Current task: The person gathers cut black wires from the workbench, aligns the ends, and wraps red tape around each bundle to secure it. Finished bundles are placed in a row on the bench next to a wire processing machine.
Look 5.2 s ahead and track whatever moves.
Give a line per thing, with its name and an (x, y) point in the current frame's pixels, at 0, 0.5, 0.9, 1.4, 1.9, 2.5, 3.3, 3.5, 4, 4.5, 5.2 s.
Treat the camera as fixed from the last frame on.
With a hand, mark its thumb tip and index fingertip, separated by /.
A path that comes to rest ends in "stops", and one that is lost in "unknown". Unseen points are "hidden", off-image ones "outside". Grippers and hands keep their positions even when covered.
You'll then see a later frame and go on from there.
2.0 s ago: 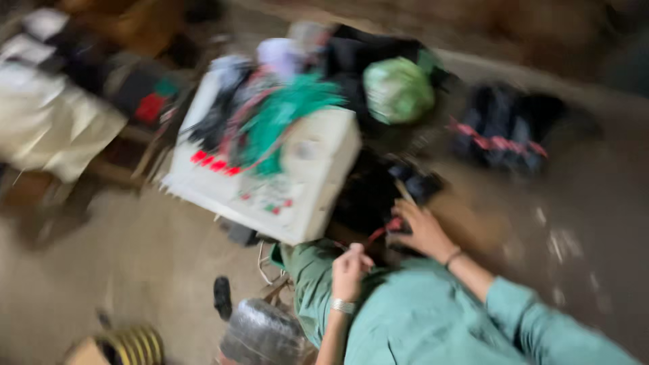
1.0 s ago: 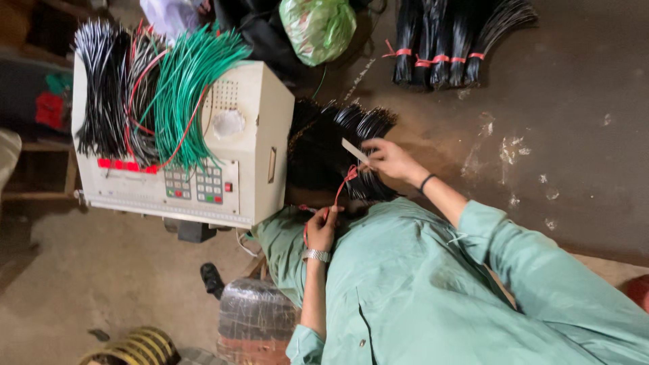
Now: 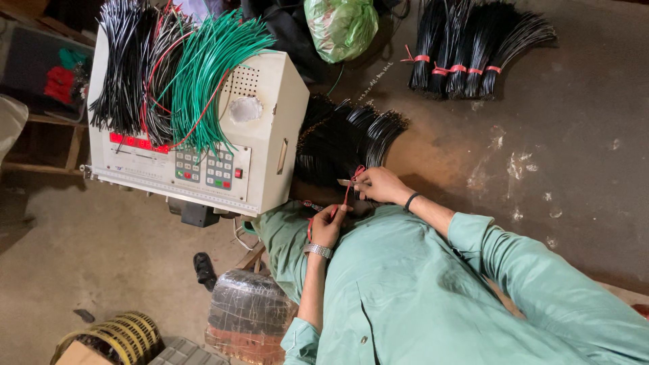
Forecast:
small flat metal blade: (349, 182) (326, 202) (378, 106) (258, 92) stops
black wire bundle with red tie: (378, 145) (378, 145) (378, 145) (260, 75) (173, 26) outside outside outside (264, 29) stops
black wire bundle: hidden hidden hidden hidden hidden (248, 111) (248, 111) (248, 111) (248, 111) (272, 126) (281, 114)
long red tape strip: (344, 203) (310, 234) (274, 154) (228, 121) (163, 97) (127, 91) (129, 91) (125, 91) outside outside (69, 182)
left hand: (344, 208)/(350, 210) (324, 227)/(330, 230) (295, 174)/(303, 179) (262, 154)/(270, 159) (214, 141)/(223, 146) (181, 138)/(191, 143) (182, 137)/(192, 142) (182, 135)/(191, 140) (15, 178)/(31, 184) (47, 271)/(58, 266) (136, 188)/(160, 191)
right hand: (357, 187)/(357, 189) (333, 206)/(333, 207) (383, 110)/(380, 116) (276, 138)/(292, 124) (246, 80)/(245, 83) outside (309, 29)/(324, 16) (313, 41)/(317, 31) (224, 122)/(243, 110) (230, 134)/(259, 113) (241, 128)/(267, 104)

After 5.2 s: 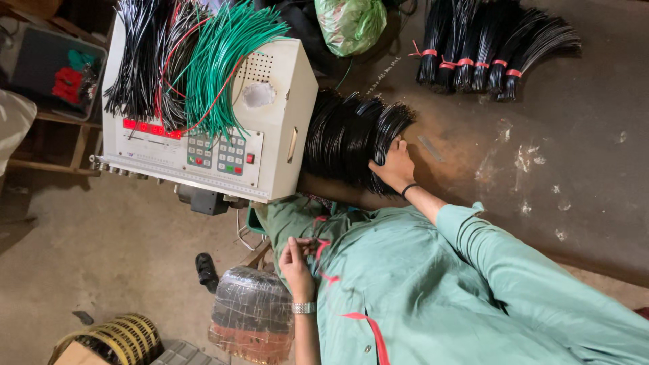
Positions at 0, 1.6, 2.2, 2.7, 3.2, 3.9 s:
black wire bundle: (386, 142) (401, 89) (401, 64) (387, 51) (321, 51) (185, 38)
long red tape strip: (327, 266) (328, 162) stops
left hand: (286, 240)/(306, 241) (283, 163)/(296, 170) (279, 131)/(294, 146) (269, 130)/(282, 137) (265, 59)/(269, 40) outside
right hand: (369, 163)/(398, 136) (408, 121)/(420, 102) (388, 91)/(398, 76) (359, 72)/(366, 72) (332, 72)/(333, 73) (219, 20)/(220, 19)

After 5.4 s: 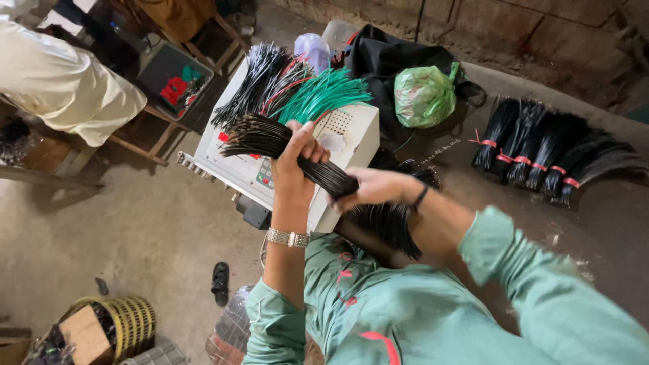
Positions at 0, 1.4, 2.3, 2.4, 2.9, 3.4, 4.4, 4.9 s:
black wire bundle: (289, 150) (294, 150) (304, 157) (301, 157) (331, 204) (322, 336) (357, 262) (362, 266)
long red tape strip: (365, 330) (365, 330) (365, 330) (365, 330) (365, 330) (365, 330) (374, 277) (380, 240)
left hand: (307, 124)/(294, 137) (329, 138)/(305, 118) (350, 142)/(319, 124) (348, 139)/(327, 122) (324, 170)/(326, 175) (331, 283)/(331, 261) (356, 279)/(362, 252) (355, 269)/(359, 262)
right hand: (338, 213)/(330, 204) (316, 158)/(321, 142) (333, 155)/(326, 140) (331, 156)/(336, 147) (351, 250)/(340, 247) (346, 295)/(347, 291) (400, 257)/(391, 249) (398, 195)/(394, 204)

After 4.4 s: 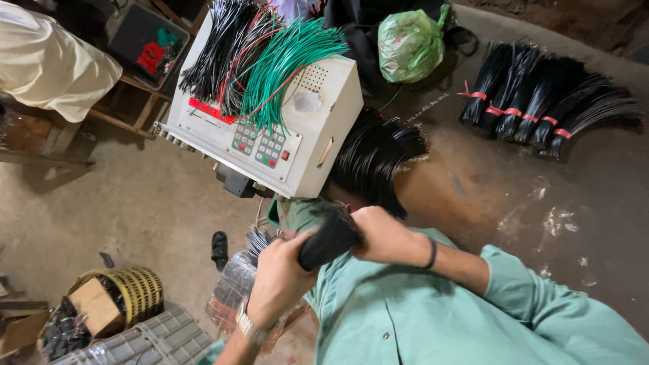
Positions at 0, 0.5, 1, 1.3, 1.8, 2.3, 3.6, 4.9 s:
black wire bundle: (309, 248) (314, 252) (321, 254) (358, 203) (387, 179) (377, 181) (359, 182) (358, 188)
long red tape strip: (327, 255) (331, 225) (331, 257) (362, 195) (366, 200) (370, 204) (361, 220) (355, 226)
left hand: (308, 265)/(314, 237) (307, 255)/(311, 249) (332, 274)/(331, 258) (381, 212)/(367, 221) (399, 186)/(391, 196) (382, 199)/(377, 198) (350, 200)/(350, 204) (354, 223)/(357, 218)
right hand: (354, 241)/(344, 233) (332, 185)/(326, 195) (338, 233)/(320, 233) (382, 214)/(368, 214) (394, 212)/(386, 197) (376, 199)/(372, 194) (370, 214)/(372, 213) (359, 217)/(365, 203)

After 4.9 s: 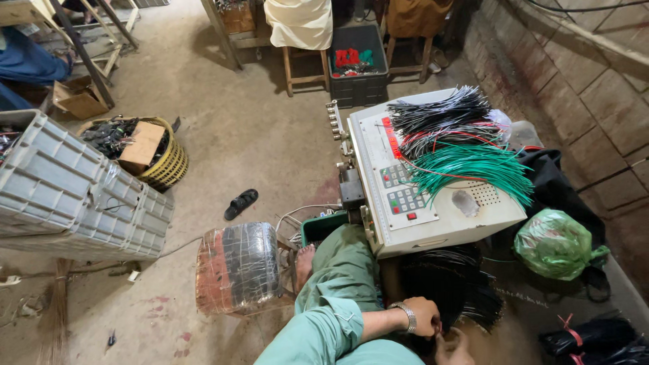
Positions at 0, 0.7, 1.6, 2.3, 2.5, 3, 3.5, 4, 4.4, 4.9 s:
black wire bundle: (458, 309) (458, 311) (465, 318) (484, 308) (466, 318) (458, 332) (462, 343) (465, 344) (465, 350) outside
long red tape strip: (440, 335) (431, 334) (413, 340) (414, 345) (404, 339) hidden hidden hidden hidden hidden
left hand: (434, 330)/(437, 329) (417, 321)/(412, 317) outside outside outside outside (474, 361)/outside (476, 363)/outside stops
right hand: (437, 329)/(451, 324) (439, 336)/(441, 340) (437, 328)/(442, 322) (475, 314)/(477, 307) (456, 321)/(461, 311) (449, 357)/(460, 354) outside outside outside outside

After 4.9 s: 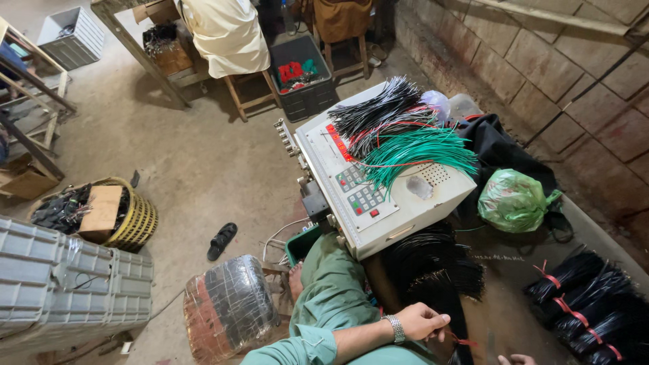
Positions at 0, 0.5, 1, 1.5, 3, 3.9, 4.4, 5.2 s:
small flat metal blade: hidden hidden (499, 364) (493, 355) outside (478, 362) (500, 364) outside
black wire bundle: (448, 309) (448, 309) (448, 309) (448, 309) (448, 309) (448, 309) (448, 309) (462, 342)
long red tape strip: hidden (436, 336) (411, 343) (413, 344) (432, 352) (410, 352) (418, 358) (414, 354)
left hand: (450, 317)/(442, 339) (442, 319)/(433, 339) (393, 304)/(388, 318) (398, 312)/(394, 325) (415, 348)/(411, 346) (413, 361)/(409, 360) (409, 354)/(406, 354) (404, 349)/(400, 349)
right hand: (485, 334)/(506, 336) (494, 347)/(511, 345) outside (492, 364)/outside outside outside outside outside

